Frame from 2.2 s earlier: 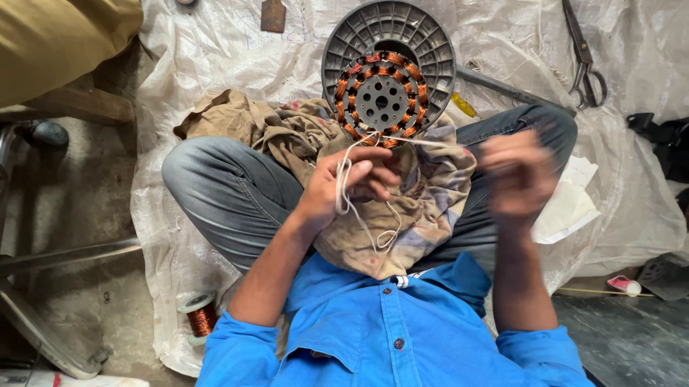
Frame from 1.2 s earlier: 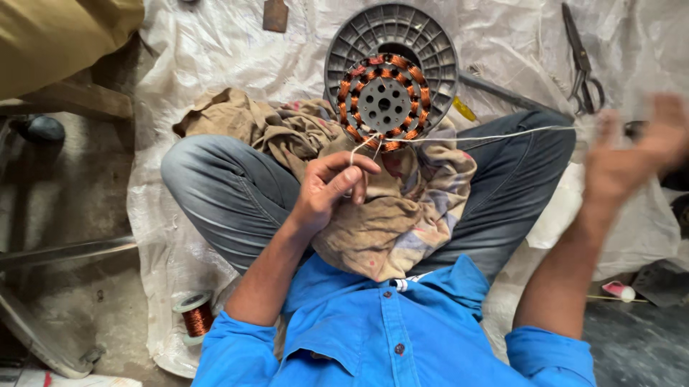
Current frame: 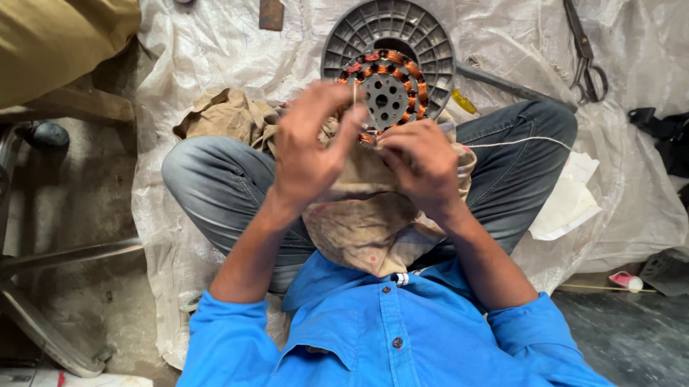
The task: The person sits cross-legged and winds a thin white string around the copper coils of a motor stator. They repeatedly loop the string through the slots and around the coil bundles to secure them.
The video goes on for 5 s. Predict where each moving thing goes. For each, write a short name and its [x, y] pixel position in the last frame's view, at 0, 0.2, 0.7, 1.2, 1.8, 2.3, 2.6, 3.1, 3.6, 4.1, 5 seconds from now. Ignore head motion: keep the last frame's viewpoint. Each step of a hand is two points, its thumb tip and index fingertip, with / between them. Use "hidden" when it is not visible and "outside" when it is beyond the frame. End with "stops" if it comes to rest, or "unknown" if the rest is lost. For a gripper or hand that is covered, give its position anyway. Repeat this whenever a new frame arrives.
thin white string: [377, 142] [387, 113] [373, 96] [372, 100] [397, 233] [392, 221] [385, 174] [379, 183] [416, 211] [464, 172] [443, 175]
left hand: [355, 112]/[357, 102] [354, 108]/[347, 95] [367, 146]/[364, 127] [375, 154]/[373, 131] [374, 153]/[372, 128] [371, 152]/[373, 129] [373, 154]/[374, 130] [370, 150]/[373, 125] [397, 188]/[411, 167] [401, 197]/[401, 183] [334, 212]/[333, 203]
right hand: [381, 150]/[384, 141] [388, 139]/[393, 132] [371, 110]/[377, 104] [383, 119]/[389, 112] [435, 303]/[430, 299] [397, 165]/[389, 162] [388, 187]/[380, 184] [379, 198]/[373, 185] [410, 203]/[408, 196] [676, 151]/[663, 118] [681, 113]/[666, 96]

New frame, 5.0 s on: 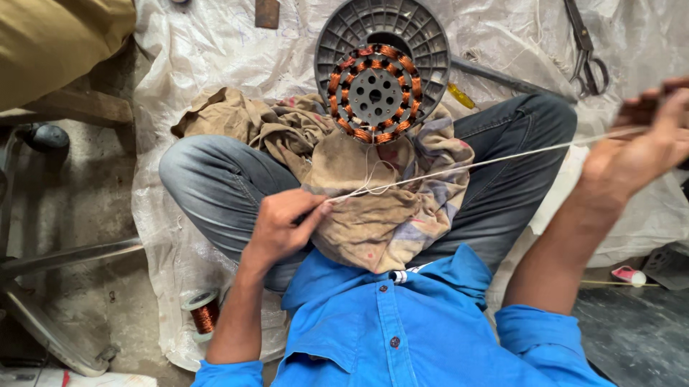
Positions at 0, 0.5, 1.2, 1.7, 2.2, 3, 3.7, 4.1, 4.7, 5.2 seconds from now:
thin white string: [441, 172] [338, 175] [372, 189] [391, 193] [395, 194] stops
thin copper wire needle: hidden hidden hidden [382, 160] [392, 162] [401, 120] [392, 109] [384, 111] [378, 110] [376, 123]
left hand: [331, 209]/[331, 201] [426, 202]/[429, 177] [401, 183]/[398, 152] [359, 157]/[363, 152] [377, 164]/[377, 152] [384, 159]/[363, 158] [373, 154]/[367, 160] [386, 161]/[362, 165] [367, 156]/[360, 160] [379, 153]/[378, 134]
right hand: [682, 108]/[667, 91] [434, 220]/[414, 154] [397, 193]/[387, 182] [396, 164]/[399, 153] [407, 170]/[408, 163] [406, 110]/[412, 105] [399, 100]/[404, 95] [392, 99]/[394, 95] [382, 96]/[386, 89] [376, 114]/[380, 104]

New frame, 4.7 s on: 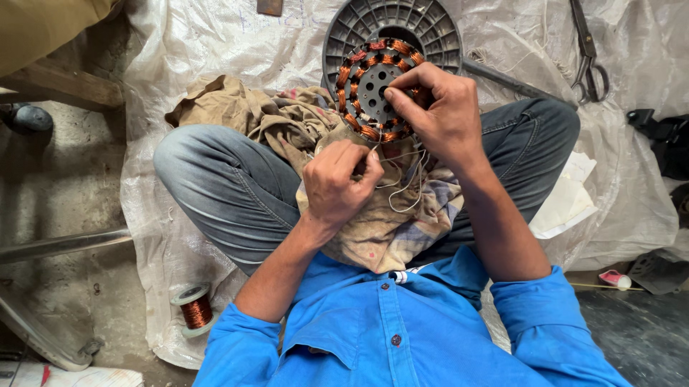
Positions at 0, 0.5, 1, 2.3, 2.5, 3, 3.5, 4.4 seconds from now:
thin white string: [404, 189] [403, 188] [353, 203] [379, 140] [456, 116] [380, 132] [420, 130] [370, 96]
thin copper wire needle: [385, 105] [383, 120] [404, 151] hidden hidden hidden hidden hidden
left hand: [373, 153]/[365, 157] [385, 151]/[386, 131] [406, 193]/[407, 180] [372, 183]/[396, 180] [374, 189]/[389, 179] [364, 162]/[388, 159] [368, 93]/[368, 92] [375, 141]/[370, 121]
right hand: [390, 91]/[395, 84] [383, 110]/[388, 100] [377, 266]/[359, 258] [464, 159]/[457, 152] [649, 114]/[634, 104] [390, 161]/[398, 144] [388, 153]/[394, 149] [375, 102]/[390, 99]

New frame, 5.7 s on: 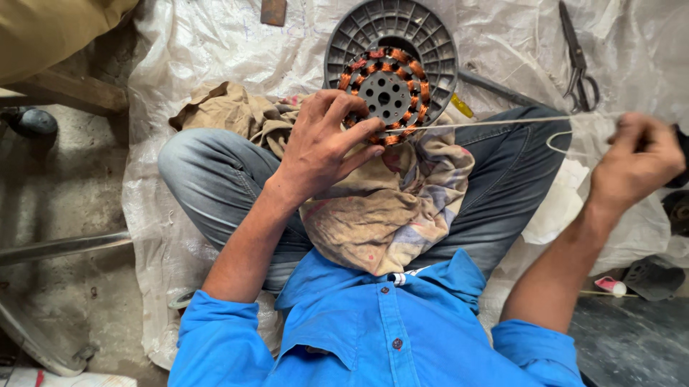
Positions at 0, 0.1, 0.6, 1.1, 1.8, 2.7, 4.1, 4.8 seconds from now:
thin white string: [495, 123] [486, 127] [410, 171] [375, 178] [452, 168] [413, 174] [331, 173] [366, 181]
left hand: [380, 149]/[379, 122] [380, 149]/[379, 121] [374, 147]/[379, 121] [365, 143]/[376, 124] [393, 190]/[398, 176] [265, 200]/[275, 199] [412, 226]/[419, 201] [381, 156]/[378, 153]
right hand: [606, 125]/[605, 121] [553, 126]/[576, 110] [409, 179]/[405, 172] [383, 198]/[371, 183] [534, 148]/[526, 143] [652, 132]/[625, 111] [484, 152]/[478, 147] [398, 156]/[411, 146]

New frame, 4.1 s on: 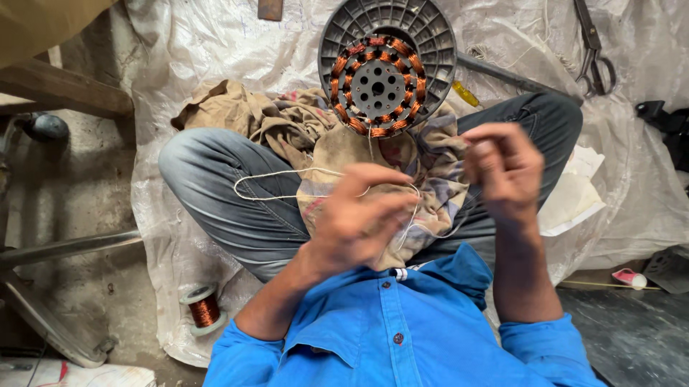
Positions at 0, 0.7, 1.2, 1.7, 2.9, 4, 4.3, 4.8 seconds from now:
thin white string: [323, 172] [359, 179] [366, 169] [358, 149] [363, 170] [360, 169] [369, 173] [326, 178]
thin copper wire needle: hidden [382, 153] [383, 104] [385, 109] [382, 109] [376, 102] [382, 123] [393, 161]
left hand: [406, 223]/[411, 197] [372, 152]/[370, 149] [373, 150]/[366, 147] [364, 149]/[358, 147] [344, 133]/[335, 134] [342, 133]/[334, 134] [364, 139]/[362, 121] [373, 163]/[374, 152]
right hand: [479, 143]/[473, 139] [390, 152]/[401, 141] [392, 101]/[397, 98] [395, 105]/[400, 104] [388, 98]/[397, 100] [383, 88]/[394, 92] [372, 101]/[380, 96] [367, 218]/[356, 200]

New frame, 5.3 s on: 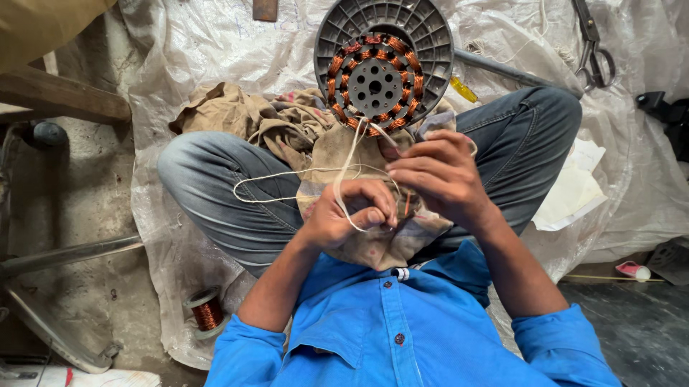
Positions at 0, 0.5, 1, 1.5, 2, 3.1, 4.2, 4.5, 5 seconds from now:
thin white string: [342, 183] [410, 119] [455, 112] [421, 146] [411, 203] [445, 129] [357, 211] [354, 217] [358, 218]
left hand: [379, 214]/[387, 211] [367, 181]/[377, 174] [356, 182]/[361, 175] [368, 185]/[365, 164] [419, 259]/[411, 250] [372, 189]/[379, 174] [359, 131]/[364, 113] [361, 141]/[366, 118] [363, 137]/[367, 121]
right hand: [408, 178]/[401, 172] [579, 97]/[598, 88] [645, 102]/[643, 90] [451, 177]/[445, 164] [425, 180]/[413, 168] [499, 145]/[485, 140] [370, 245]/[351, 240] [362, 266]/[335, 259] [363, 267]/[342, 263]

